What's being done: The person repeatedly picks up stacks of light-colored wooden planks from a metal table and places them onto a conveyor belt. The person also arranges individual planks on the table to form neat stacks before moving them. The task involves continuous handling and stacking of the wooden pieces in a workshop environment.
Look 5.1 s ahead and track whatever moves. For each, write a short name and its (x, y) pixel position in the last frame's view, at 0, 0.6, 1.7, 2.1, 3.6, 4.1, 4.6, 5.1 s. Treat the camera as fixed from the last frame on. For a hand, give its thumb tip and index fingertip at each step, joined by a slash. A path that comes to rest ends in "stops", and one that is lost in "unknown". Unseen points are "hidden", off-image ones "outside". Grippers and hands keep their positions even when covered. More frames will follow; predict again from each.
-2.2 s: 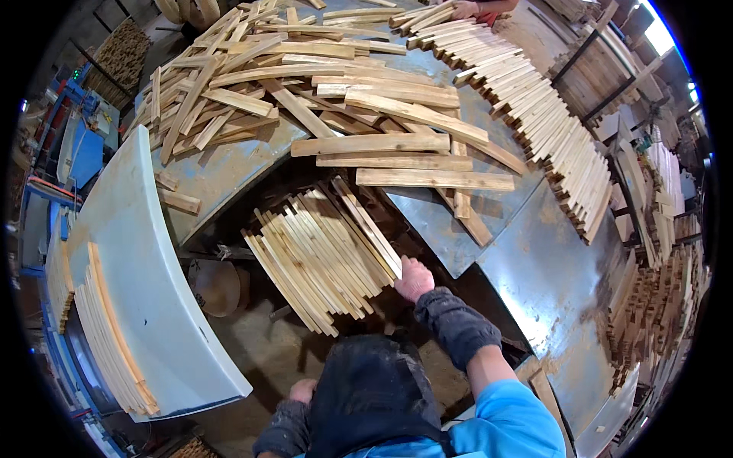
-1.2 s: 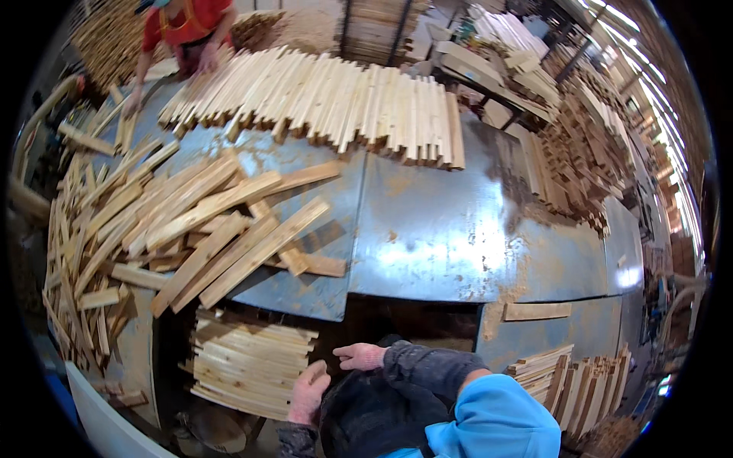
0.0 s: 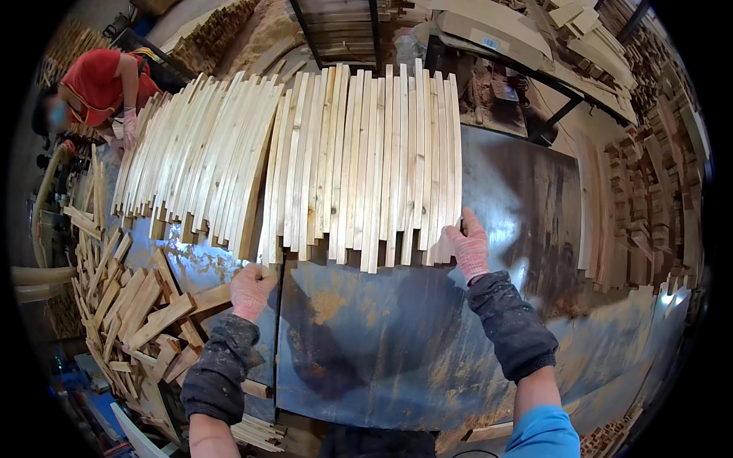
bundle of pale wooden planks: (364, 166) (368, 175) (370, 391) (370, 394) outside outside outside outside
left hand: (271, 276)/(263, 272) (300, 220)/(265, 204) (298, 391)/(275, 357) (299, 403)/(292, 368) outside outside outside outside
right hand: (449, 226)/(465, 208) (446, 189)/(469, 185) (439, 417)/(430, 419) (426, 421)/(421, 414) outside outside outside outside

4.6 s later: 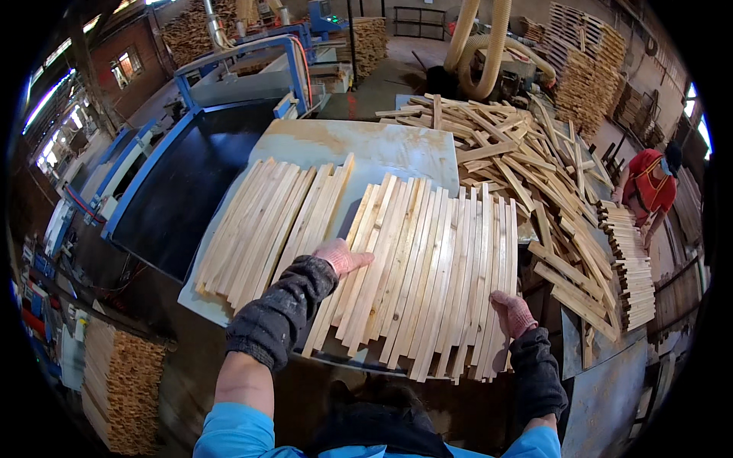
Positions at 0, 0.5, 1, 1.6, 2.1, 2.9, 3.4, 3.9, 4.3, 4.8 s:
bundle of pale wooden planks: (426, 275) (407, 257) (335, 241) (211, 226) (210, 225) (221, 130) stops
small bundle of pale wooden planks: (273, 229) (275, 239) (209, 222) (132, 206) (138, 200) (165, 140) stops
single wooden plank: hidden hidden hidden hidden (179, 196) (205, 218) (186, 209) (185, 206) (185, 229) (194, 200)
left hand: (371, 260)/(341, 260) (234, 221)/(213, 207) (189, 220)/(179, 211) (141, 218)/(134, 214) (138, 218)/(134, 215) (111, 216)/(104, 207) (117, 217)/(116, 211) (142, 266)/(153, 264) (161, 285)/(173, 283) (156, 289)/(167, 288)
right hand: (497, 294)/(494, 294) (466, 267)/(470, 253) (377, 249)/(386, 239) (210, 227)/(226, 219) (205, 217)/(227, 219) (239, 240)/(247, 249) (220, 239)/(233, 246) (222, 224)/(231, 230) (217, 247)/(229, 250) (225, 208)/(229, 212)

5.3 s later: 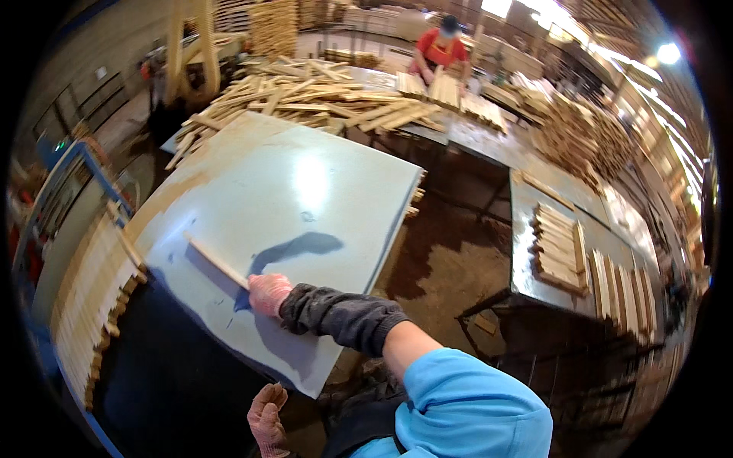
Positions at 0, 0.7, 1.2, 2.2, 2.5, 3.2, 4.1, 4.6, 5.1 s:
single wooden plank: (235, 275) (244, 292) stops
bundle of knotty wooden planks: hidden (483, 112) (483, 112) (483, 112) (483, 112) (483, 112) (485, 115) (493, 135) (496, 129)
left hand: (272, 403)/(272, 388) (434, 314)/(432, 307) (496, 250)/(495, 251) (487, 149)/(486, 152) (484, 137)/(482, 142) (459, 124)/(455, 125) (470, 117)/(460, 113) (471, 140)/(463, 135) (479, 132)/(472, 135)
right hand: (258, 295)/(260, 291) (428, 276)/(423, 270) (496, 271)/(491, 274) (498, 175)/(498, 178) (505, 149)/(508, 155) (506, 139)/(508, 141) (502, 124)/(506, 129) (515, 153)/(518, 155) (512, 147)/(512, 152)

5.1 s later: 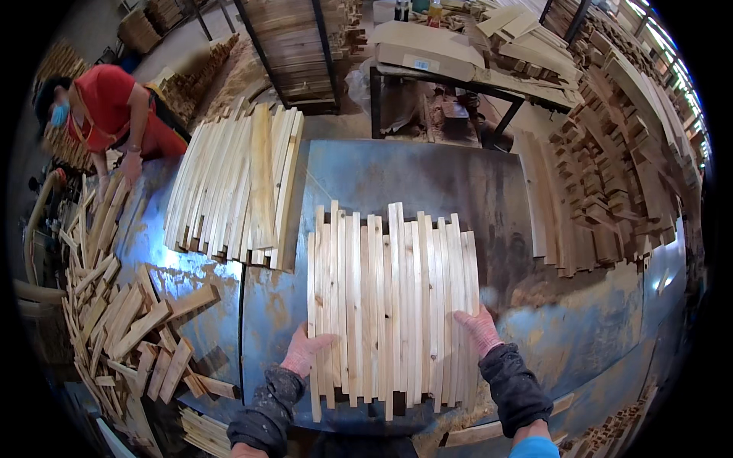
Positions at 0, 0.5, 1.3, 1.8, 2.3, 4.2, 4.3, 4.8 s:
bundle of knotty wooden planks: (393, 307) (374, 356) outside hidden hidden hidden hidden hidden
left hand: (333, 337)/(324, 322) (321, 383)/(310, 362) unknown
right hand: (458, 312)/(463, 301) (457, 356)/(459, 340) outside outside outside unknown

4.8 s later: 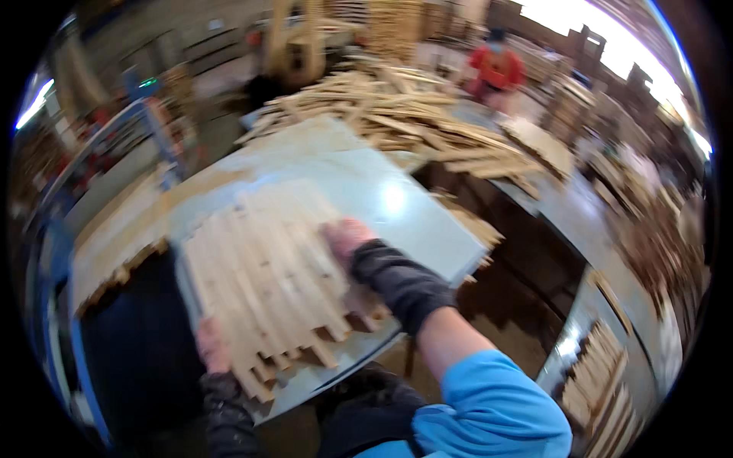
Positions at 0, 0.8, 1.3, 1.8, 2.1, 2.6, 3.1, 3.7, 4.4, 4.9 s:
bundle of knotty wooden planks: (275, 284) (252, 298) (251, 299) (251, 299) (249, 301) (248, 299) (250, 292) (243, 292) (281, 280) (277, 295)
left hand: (212, 320)/(218, 322) (222, 315)/(215, 310) (220, 315)/(217, 312) (220, 315)/(217, 312) (220, 315)/(217, 311) (220, 317)/(216, 314) (222, 318)/(204, 311) (231, 299)/(201, 297) (234, 292)/(201, 301) (299, 308)/(276, 299)
right hand: (330, 232)/(334, 230) (332, 219)/(352, 216) (332, 219)/(353, 215) (332, 220)/(354, 214) (331, 220)/(353, 217) (331, 220)/(352, 217) (334, 223)/(354, 219) (338, 226)/(353, 230) (327, 243)/(333, 243) (321, 225)/(319, 229)

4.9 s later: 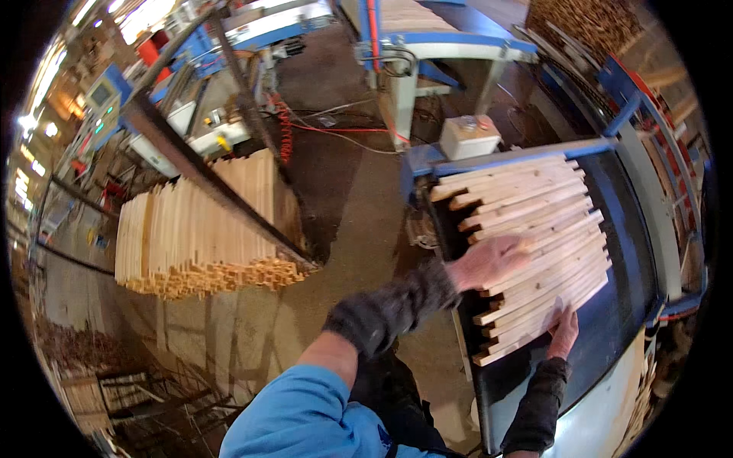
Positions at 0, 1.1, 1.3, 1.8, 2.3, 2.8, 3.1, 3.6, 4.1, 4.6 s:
bundle of knotty wooden planks: (529, 246) (512, 233) stops
bundle of tan wooden planks: (149, 235) (149, 235) (149, 235) (149, 238) (146, 239) (158, 243) (155, 246) (152, 270) (153, 224) (257, 253)
left hand: (527, 260)/(530, 242) (210, 359)/(211, 352) (167, 324)/(166, 318) (128, 258)/(122, 258) (129, 262)/(126, 266) (139, 257)/(135, 255) (136, 262)/(138, 260) (136, 296)/(142, 294) (127, 268)/(131, 262) (172, 275)/(179, 243)
right hand: (568, 306)/(561, 306) (276, 341)/(286, 336) (195, 305)/(210, 302) (153, 273)/(164, 263) (148, 261)/(163, 254) (159, 227)/(173, 222) (156, 227)/(170, 220) (152, 253)/(165, 254) (148, 244)/(166, 235) (264, 323)/(283, 324)

